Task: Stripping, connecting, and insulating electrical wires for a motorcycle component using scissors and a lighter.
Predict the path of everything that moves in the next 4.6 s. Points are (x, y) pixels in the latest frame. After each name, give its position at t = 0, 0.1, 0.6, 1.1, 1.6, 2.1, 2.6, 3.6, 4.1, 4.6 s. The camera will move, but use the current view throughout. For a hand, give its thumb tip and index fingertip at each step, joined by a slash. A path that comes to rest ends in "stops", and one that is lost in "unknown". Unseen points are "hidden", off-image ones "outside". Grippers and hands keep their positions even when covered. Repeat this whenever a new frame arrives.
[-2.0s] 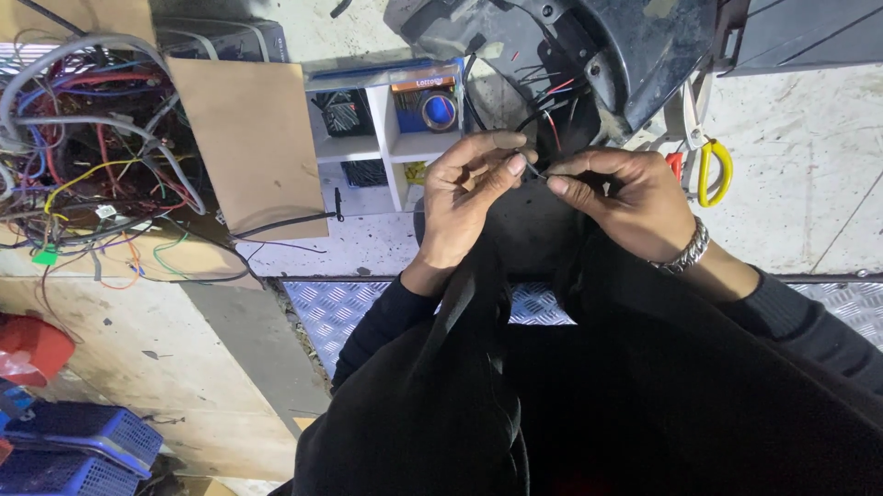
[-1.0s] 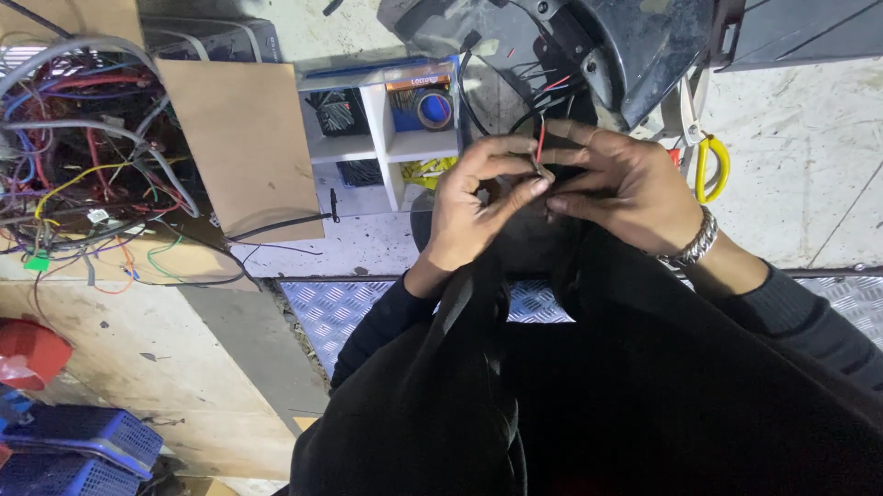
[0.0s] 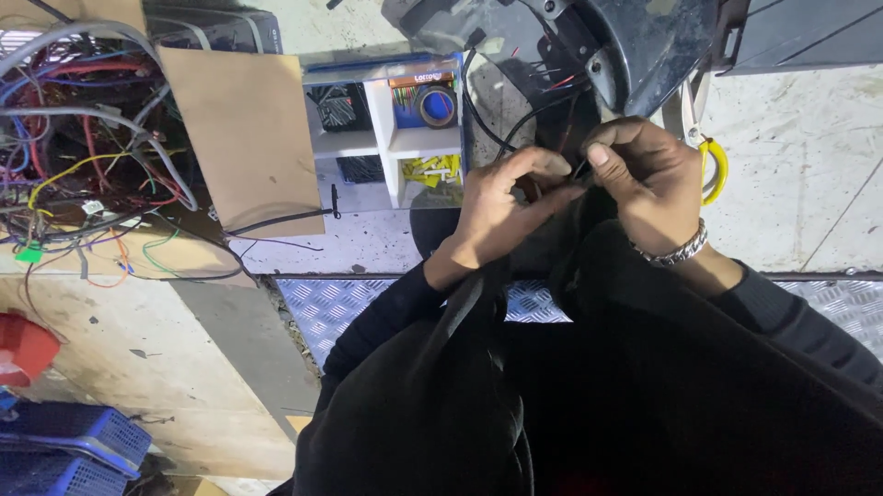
black cable with red and black leads: (545, 160) (547, 161) (622, 115) (597, 54) (575, 43) (582, 42) (580, 44) (586, 47) (605, 55) (589, 54)
left hand: (576, 193)/(568, 165) (576, 193)/(567, 169) (542, 102)/(513, 68) (553, 66)/(545, 54) (566, 57)/(563, 39) (577, 60)/(567, 31) (576, 61)/(572, 38) (581, 66)/(572, 56) (578, 71)/(580, 61) (580, 71)/(585, 61)
right hand: (592, 148)/(591, 150) (599, 133)/(592, 141) (638, 128)/(634, 111) (614, 61)/(618, 53) (581, 37)/(586, 30) (591, 46)/(589, 35) (593, 41)/(589, 35) (599, 41)/(602, 37) (633, 60)/(630, 55) (591, 72)/(592, 44)

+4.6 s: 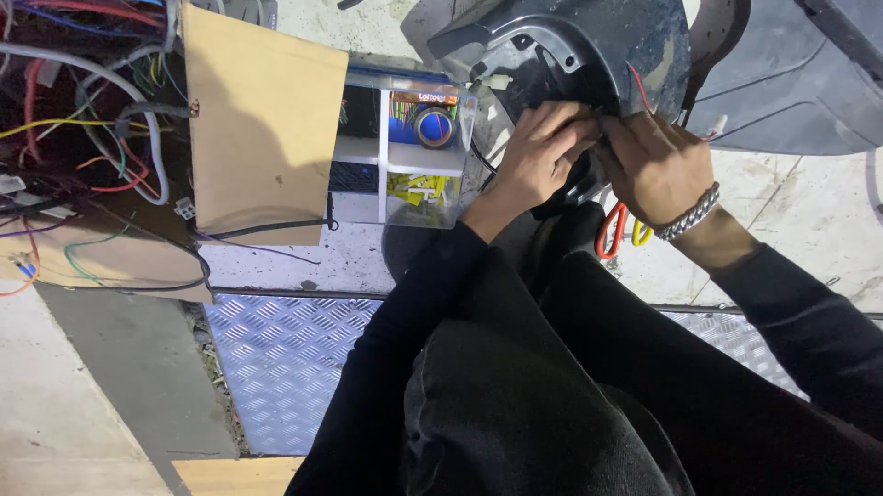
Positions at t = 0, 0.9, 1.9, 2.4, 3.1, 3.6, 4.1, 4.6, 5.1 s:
black cable with red and black leads: (602, 127) (588, 145) (582, 140) (578, 146) (584, 139) (586, 151) (568, 138) (585, 141) (585, 149)
thin grey component wire: hidden hidden (570, 146) (568, 150) hidden hidden hidden (566, 166) hidden
left hand: (592, 139)/(598, 132) (580, 157)/(582, 129) (569, 146)/(569, 131) (572, 150)/(575, 134) (578, 141)/(557, 141) (575, 149)/(560, 148) (563, 142)/(558, 151) (562, 139)/(559, 126) (575, 148)/(585, 141)
right hand: (599, 142)/(604, 119) (599, 147)/(593, 147) (594, 149)/(591, 142) (597, 152)/(584, 146) (590, 153)/(591, 143) (586, 159)/(601, 135) (577, 150)/(575, 137) (592, 140)/(589, 133) (589, 144)/(589, 142)

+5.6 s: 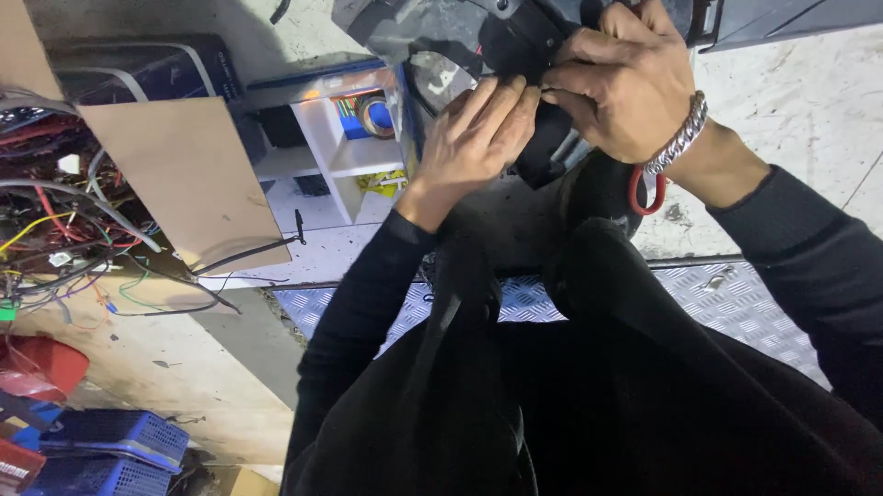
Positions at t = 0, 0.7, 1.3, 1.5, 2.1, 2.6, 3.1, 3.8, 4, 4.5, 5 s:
black cable with red and black leads: (544, 91) (537, 100) (545, 89) (545, 90) (541, 96) (539, 89) (549, 93) (530, 138) (533, 140) (528, 139) (522, 139)
thin grey component wire: hidden hidden (527, 125) hidden hidden hidden hidden (540, 142) (540, 142) (538, 143) (532, 140)
left hand: (528, 102)/(530, 85) (524, 109)/(526, 101) (525, 95)/(534, 75) (520, 113)/(538, 85) (536, 114)/(531, 77) (529, 92)/(534, 107) (524, 106)/(537, 76) (533, 116)/(540, 129) (546, 127)/(545, 123) (547, 119)/(541, 123) (539, 113)/(530, 128)
right hand: (552, 87)/(551, 80) (547, 93)/(543, 92) (550, 78)/(552, 81) (552, 82)/(552, 80) (549, 81)/(545, 82) (549, 77)/(542, 75) (553, 85)/(556, 79) (548, 178)/(546, 167) (541, 179)/(535, 171) (540, 181)/(533, 176) (529, 190)/(525, 182)

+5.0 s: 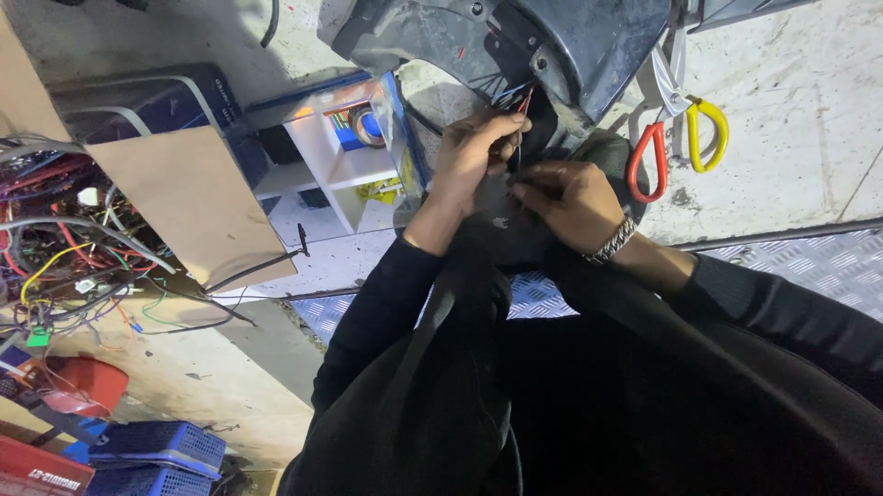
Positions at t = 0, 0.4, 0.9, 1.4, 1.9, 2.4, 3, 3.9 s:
black cable with red and black leads: (510, 143) (509, 145) (492, 160) (488, 142) (490, 135) (464, 146) (453, 153) (450, 136)
thin grey component wire: (520, 143) (518, 150) (521, 134) (518, 131) (521, 130) (498, 121) (487, 120) (491, 109)
left hand: (523, 117)/(517, 131) (522, 114)/(523, 138) (524, 161)/(522, 152) (523, 135)/(520, 128) (526, 126)/(519, 118) (493, 143)/(488, 148) (471, 137)/(478, 135) (473, 118)/(478, 114)
right hand: (521, 193)/(518, 184) (514, 201)/(512, 195) (511, 203)/(512, 194) (508, 215)/(513, 207) (504, 216)/(510, 211) (554, 223)/(546, 196) (559, 173)/(556, 174) (595, 199)/(570, 196)

